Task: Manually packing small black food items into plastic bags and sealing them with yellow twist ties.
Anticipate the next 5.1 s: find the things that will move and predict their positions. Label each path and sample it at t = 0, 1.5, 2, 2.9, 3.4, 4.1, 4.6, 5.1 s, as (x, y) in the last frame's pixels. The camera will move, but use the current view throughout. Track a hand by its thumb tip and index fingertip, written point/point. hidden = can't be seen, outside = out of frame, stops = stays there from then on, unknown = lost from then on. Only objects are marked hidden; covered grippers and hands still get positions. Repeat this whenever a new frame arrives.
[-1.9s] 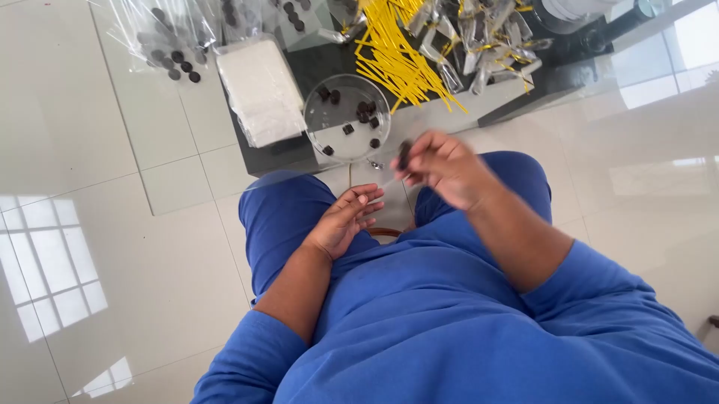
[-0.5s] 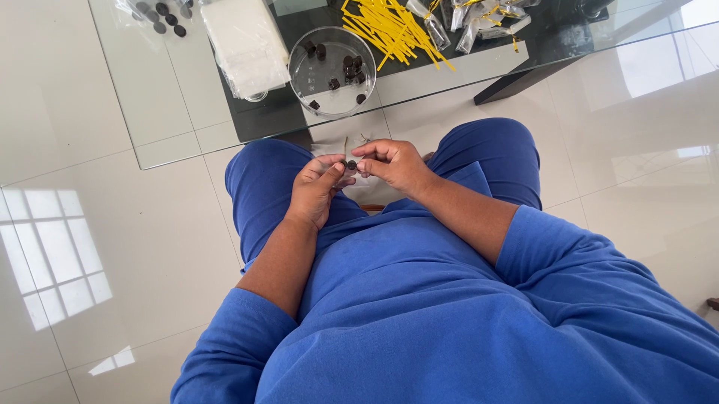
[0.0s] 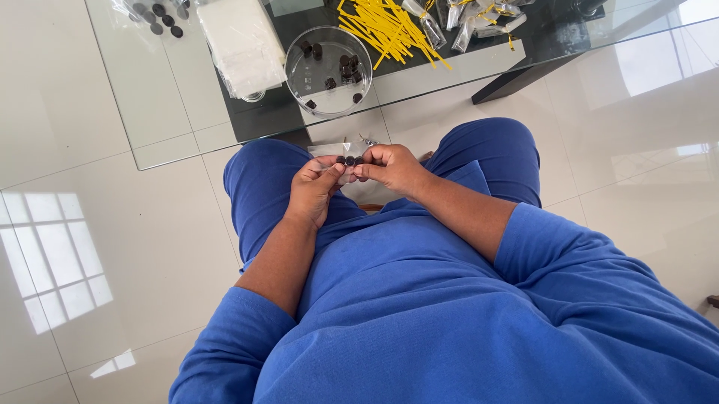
left hand: (342, 165)/(341, 158) (348, 169)/(343, 174) (347, 171)/(341, 171) (346, 172)/(340, 176) (347, 174)/(340, 177) (353, 179)/(347, 177) (348, 175)/(344, 173) (349, 176)/(351, 175)
right hand: (353, 170)/(356, 169) (346, 171)/(354, 181) (347, 167)/(356, 179) (355, 172)/(349, 161) (354, 171)/(360, 180) (348, 178)/(355, 187) (355, 171)/(353, 166) (364, 168)/(357, 156)

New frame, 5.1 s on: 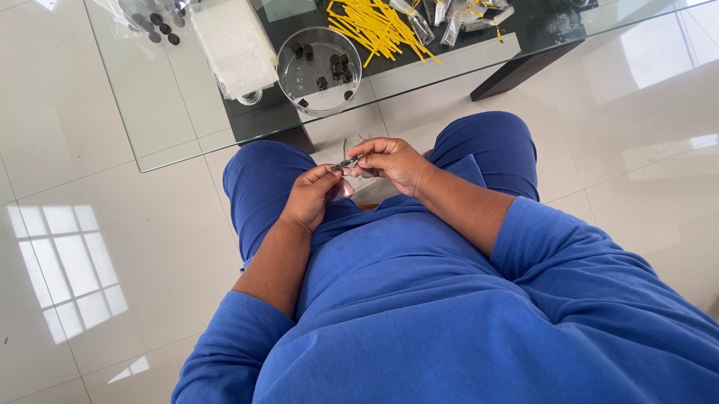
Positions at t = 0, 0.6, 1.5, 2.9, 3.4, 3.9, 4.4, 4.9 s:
left hand: (344, 172)/(346, 171) (342, 170)/(339, 179) (351, 175)/(341, 180) (342, 173)/(334, 165) (339, 174)/(336, 164) (341, 172)/(333, 163) (342, 175)/(334, 161) (344, 176)/(338, 168)

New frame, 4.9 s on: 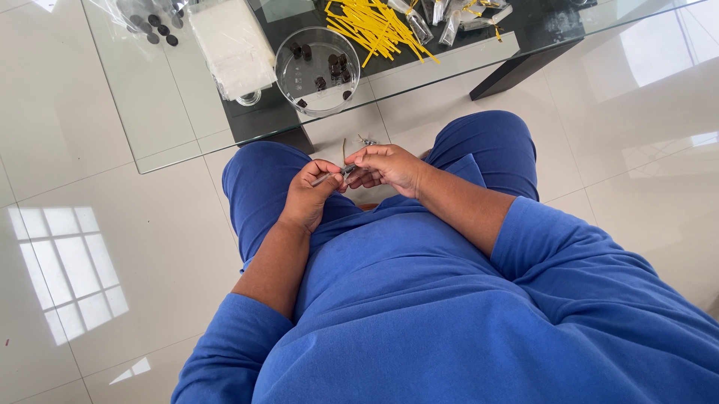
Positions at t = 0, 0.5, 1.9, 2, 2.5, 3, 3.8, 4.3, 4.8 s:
left hand: (343, 176)/(338, 168) (345, 179)/(344, 165) (346, 180)/(346, 175) (347, 179)/(347, 174) (340, 175)/(341, 174) (344, 175)/(343, 183) (339, 169)/(341, 178) (345, 177)/(341, 178) (341, 169)/(338, 167)
right hand: (357, 163)/(346, 161) (359, 169)/(348, 158) (360, 169)/(349, 159) (361, 169)/(350, 159) (357, 171)/(349, 159) (355, 173)/(346, 163) (352, 163)/(344, 157) (359, 170)/(349, 153) (346, 186)/(348, 178)

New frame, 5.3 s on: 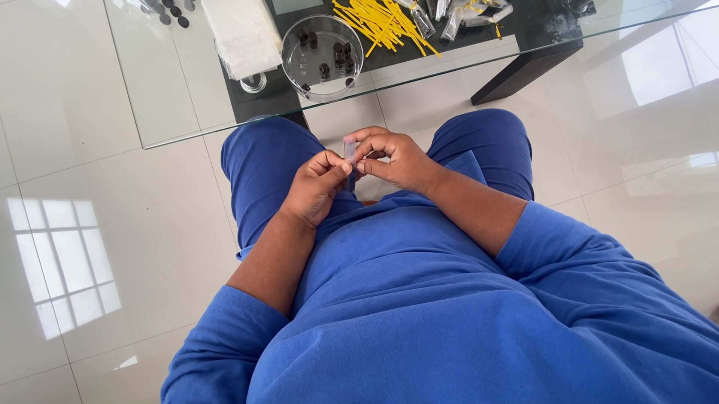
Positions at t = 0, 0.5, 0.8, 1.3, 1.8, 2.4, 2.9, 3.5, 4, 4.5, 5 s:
clear plastic bag with black pieces: (349, 164) (360, 164) (377, 196) (368, 168) (346, 159) (340, 147) (341, 144) (338, 146) (340, 140) (351, 146) (362, 154)
yellow twist tie: hidden hidden hidden hidden hidden (382, 19) outside outside (337, 150) (336, 146) (348, 143)
left hand: (353, 165)/(347, 166) (357, 167)/(353, 169) (379, 208)/(375, 202) (364, 168)/(372, 167) (343, 160)/(354, 168) (339, 151)/(349, 160) (340, 147)/(351, 155) (338, 145)/(348, 154) (339, 149)/(344, 147) (347, 149)/(356, 157) (356, 146)/(363, 148)
right hand: (355, 169)/(354, 162) (363, 169)/(364, 164) (373, 209)/(368, 196) (365, 169)/(367, 165) (364, 117)/(359, 110) (383, 8)/(386, 14) outside outside (345, 151)/(342, 139) (345, 156)/(342, 141) (356, 153)/(357, 142)

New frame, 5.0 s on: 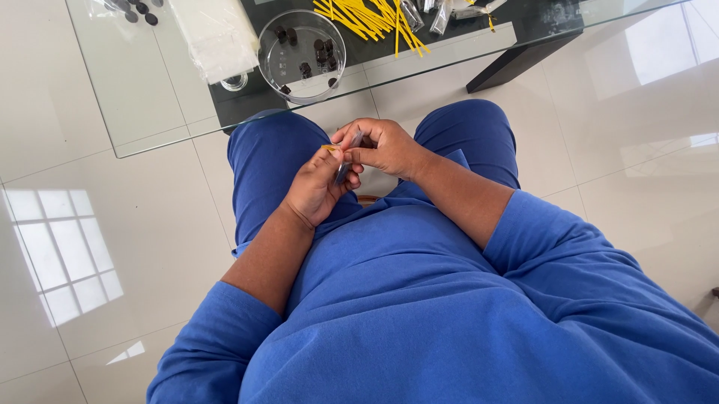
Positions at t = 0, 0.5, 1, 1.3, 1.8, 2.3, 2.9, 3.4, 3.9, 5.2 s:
clear plastic bag with black pieces: (348, 159) (343, 151) (354, 191) (349, 189) (357, 179) (355, 164) (359, 183) (356, 139) (358, 182) hidden
yellow twist tie: (334, 148) (333, 152) (350, 182) (356, 180) (366, 178) (362, 179) (360, 175) (365, 158) hidden hidden
left hand: (342, 150)/(350, 152) (335, 147)/(342, 150) (356, 196)/(355, 184) (350, 191)/(352, 174) (368, 179)/(360, 163) (369, 183)/(357, 176) (355, 183)/(360, 175) (353, 178)/(370, 180) (335, 169)/(371, 181) (362, 176)/(372, 172)
right hand: (341, 159)/(343, 148) (346, 159)/(352, 151) (351, 193)/(338, 166) (348, 190)/(345, 190) (365, 173)/(373, 178) (361, 179)/(370, 178) (360, 180)/(364, 182) (362, 157)/(366, 157) (363, 166)/(368, 164) outside

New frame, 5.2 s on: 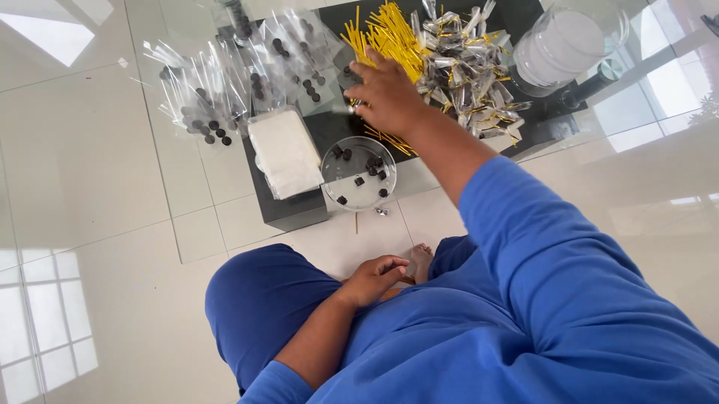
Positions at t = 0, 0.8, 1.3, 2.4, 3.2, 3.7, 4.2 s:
clear plastic bag with black pieces: (349, 70) (346, 78) (336, 73) (372, 247) (370, 254) stops
small tied plastic packet: (354, 104) hidden hidden (403, 101) hidden hidden hidden
left hand: (403, 271)/(409, 264) (407, 264)/(413, 258) (399, 259)/(407, 254) (370, 247)/(369, 251) (365, 251)/(365, 255) (364, 252)/(364, 255) (359, 248)/(361, 250)
right hand: (357, 113)/(346, 95) (335, 94)/(346, 84) (323, 84)/(336, 81) (377, 257)/(383, 252) (376, 258)/(382, 259) stops

